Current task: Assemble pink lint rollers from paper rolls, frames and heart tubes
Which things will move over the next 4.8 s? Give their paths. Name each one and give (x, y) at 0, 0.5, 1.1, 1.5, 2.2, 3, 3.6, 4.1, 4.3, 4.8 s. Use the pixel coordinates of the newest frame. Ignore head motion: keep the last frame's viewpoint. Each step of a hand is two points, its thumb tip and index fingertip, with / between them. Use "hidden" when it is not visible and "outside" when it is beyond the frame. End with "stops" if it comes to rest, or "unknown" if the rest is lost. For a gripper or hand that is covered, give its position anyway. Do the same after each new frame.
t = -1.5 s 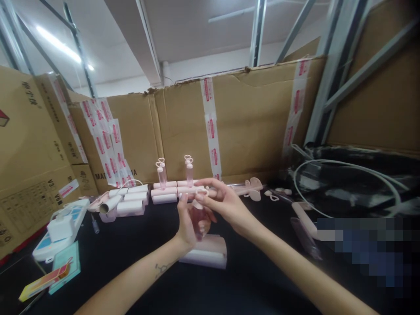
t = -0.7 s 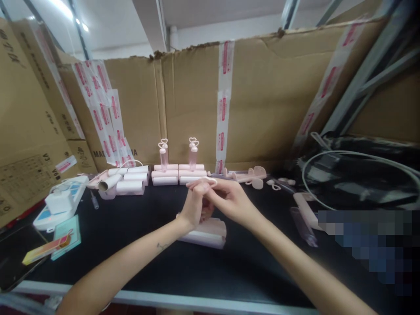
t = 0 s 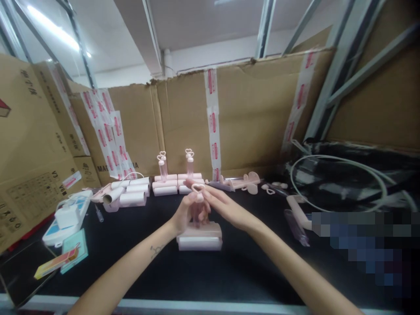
pink lint roller with tube handle: (199, 233) (177, 211) (170, 188) stops
pink heart-shaped handle cap: (198, 190) (176, 175) (165, 164) stops
white paper roll: (133, 199) (134, 199) (140, 207) (196, 208) (184, 214) (165, 206) (169, 206) (166, 205) stops
translucent pink roller cover: (134, 204) (138, 209) (142, 213) (197, 212) (222, 190) (189, 243) (194, 234) (202, 246) stops
round pink end cap: hidden hidden hidden hidden (194, 207) (194, 207) (201, 211) (202, 202) (188, 190) (162, 193)
left hand: (196, 190)/(208, 211) (141, 195)/(146, 185) (136, 217)/(141, 202) (195, 212)/(195, 201) (176, 211)/(175, 204) (168, 206)/(164, 193) (189, 250)/(204, 224) (175, 202)/(165, 185) (174, 200)/(169, 190) (172, 203)/(160, 183)
right hand: (200, 191)/(187, 184) (191, 222)/(188, 204) (194, 228)/(187, 215) (196, 220)/(199, 196) (217, 197)/(215, 180) (201, 257)/(195, 227) (207, 218)/(202, 214) (200, 203)/(199, 200) (189, 191)/(192, 188) (164, 197)/(159, 195)

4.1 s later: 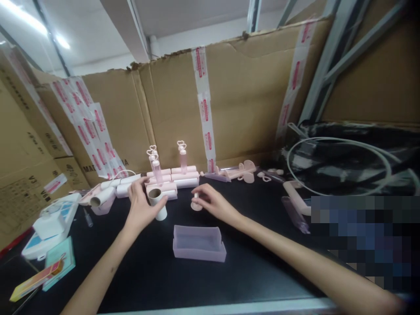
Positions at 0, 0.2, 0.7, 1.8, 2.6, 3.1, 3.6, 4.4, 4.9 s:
white paper roll: (158, 204) (159, 203) (158, 204) hidden (176, 202) (174, 201) (169, 198) (156, 193) (165, 192)
round pink end cap: (196, 197) (180, 186) (153, 191) hidden (161, 205) hidden hidden hidden hidden
round pink end cap: (196, 207) (196, 207) (196, 207) (196, 207) (191, 199) (185, 196) (183, 207) (155, 194) (166, 195)
right hand: (195, 198)/(193, 194) (181, 187)/(184, 183) (155, 196)/(149, 193) (193, 217)/(187, 207) (193, 190)/(189, 185) (181, 206)/(178, 183) (181, 215)/(186, 204) unknown

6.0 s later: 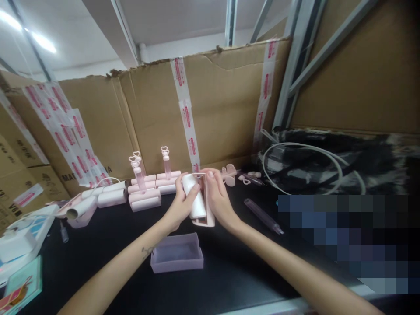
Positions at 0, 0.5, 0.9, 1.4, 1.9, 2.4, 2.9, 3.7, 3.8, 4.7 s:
white paper roll: (194, 196) (194, 198) (178, 190) (174, 211) (168, 202) (174, 244) (175, 257) (173, 249) stops
translucent pink roller cover: (177, 254) (177, 254) (177, 254) (177, 254) (177, 254) (179, 256) (178, 264) (173, 255) stops
pink roller frame: (209, 201) (208, 202) (186, 197) (183, 213) (177, 200) (170, 226) (172, 240) stops
left hand: (198, 183)/(189, 172) (203, 190)/(192, 173) (191, 210)/(183, 177) (175, 227)/(180, 198) (175, 214)/(172, 183) (163, 271)/(162, 227) (161, 269)/(160, 235) (156, 252)/(163, 230) (156, 259)/(163, 229) (156, 256)/(162, 231)
right hand: (209, 172)/(202, 173) (211, 174)/(203, 174) (191, 187)/(185, 177) (187, 213)/(181, 214) (178, 205)/(173, 191) (168, 226)/(160, 217) (163, 246)/(152, 233) (230, 184)/(243, 169) (231, 185)/(236, 176) (218, 181)/(217, 181)

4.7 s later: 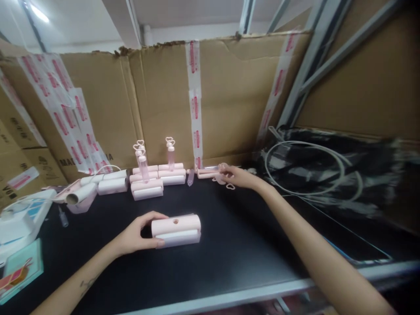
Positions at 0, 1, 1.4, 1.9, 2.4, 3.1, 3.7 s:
white paper roll: (177, 236) (178, 236) (179, 235) (180, 249) (179, 253) (190, 249) (189, 261)
translucent pink roller cover: (178, 242) (178, 241) (179, 240) (180, 256) (179, 260) (191, 254) (190, 268)
pink roller frame: (176, 225) (177, 224) (178, 225) (180, 236) (180, 241) (184, 242) (186, 252)
translucent pink handle tube: (191, 178) (195, 174) (186, 203) (180, 209) (183, 217) (187, 212) (186, 215)
left hand: (163, 241)/(167, 218) (166, 244)/(169, 215) (165, 247)/(170, 218) (163, 255)/(171, 225) (162, 263)/(170, 228) (184, 271)/(169, 236) (185, 256)/(174, 188)
right hand: (223, 175)/(221, 174) (194, 170)/(193, 167) (180, 217)/(176, 210) (182, 230)/(177, 229) (183, 243)/(170, 231) (181, 231)/(194, 228) (187, 248)/(183, 221)

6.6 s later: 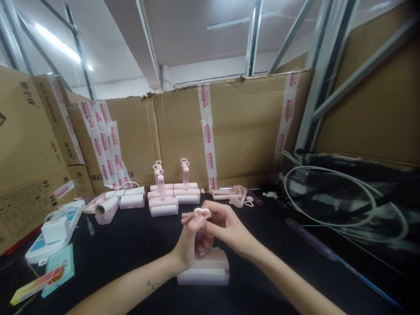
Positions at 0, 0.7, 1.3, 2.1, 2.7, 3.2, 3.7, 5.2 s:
pink heart-shaped handle cap: (202, 214) (200, 221) (196, 213) (199, 213) (201, 213) (196, 210) (199, 213) (193, 211)
left hand: (202, 212)/(204, 235) (202, 214)/(198, 236) (202, 208)/(201, 238) (197, 207)/(198, 239) (187, 206)/(199, 237) (196, 204)/(197, 237) (183, 201)/(201, 239) unknown
right hand: (196, 222)/(200, 221) (194, 225)/(194, 223) (193, 221)/(198, 221) (190, 218)/(197, 220) (180, 216)/(176, 219) (179, 218)/(166, 229) (197, 212)/(190, 213) (178, 215)/(167, 214)

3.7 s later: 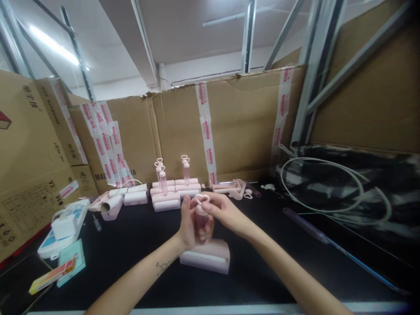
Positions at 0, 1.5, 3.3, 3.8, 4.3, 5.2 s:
white paper roll: (205, 260) hidden (190, 201) stops
translucent pink roller cover: (205, 266) hidden (190, 205) stops
pink roller frame: (209, 249) hidden (189, 195) stops
translucent pink handle tube: (201, 225) hidden (188, 182) stops
pink heart-shaped handle cap: (202, 202) (197, 201) (188, 167) stops
right hand: (200, 202)/(193, 204) (182, 205)/(172, 206) (197, 200)/(202, 186) (210, 196)/(209, 189) (210, 193)/(207, 191) (213, 196)/(209, 191)

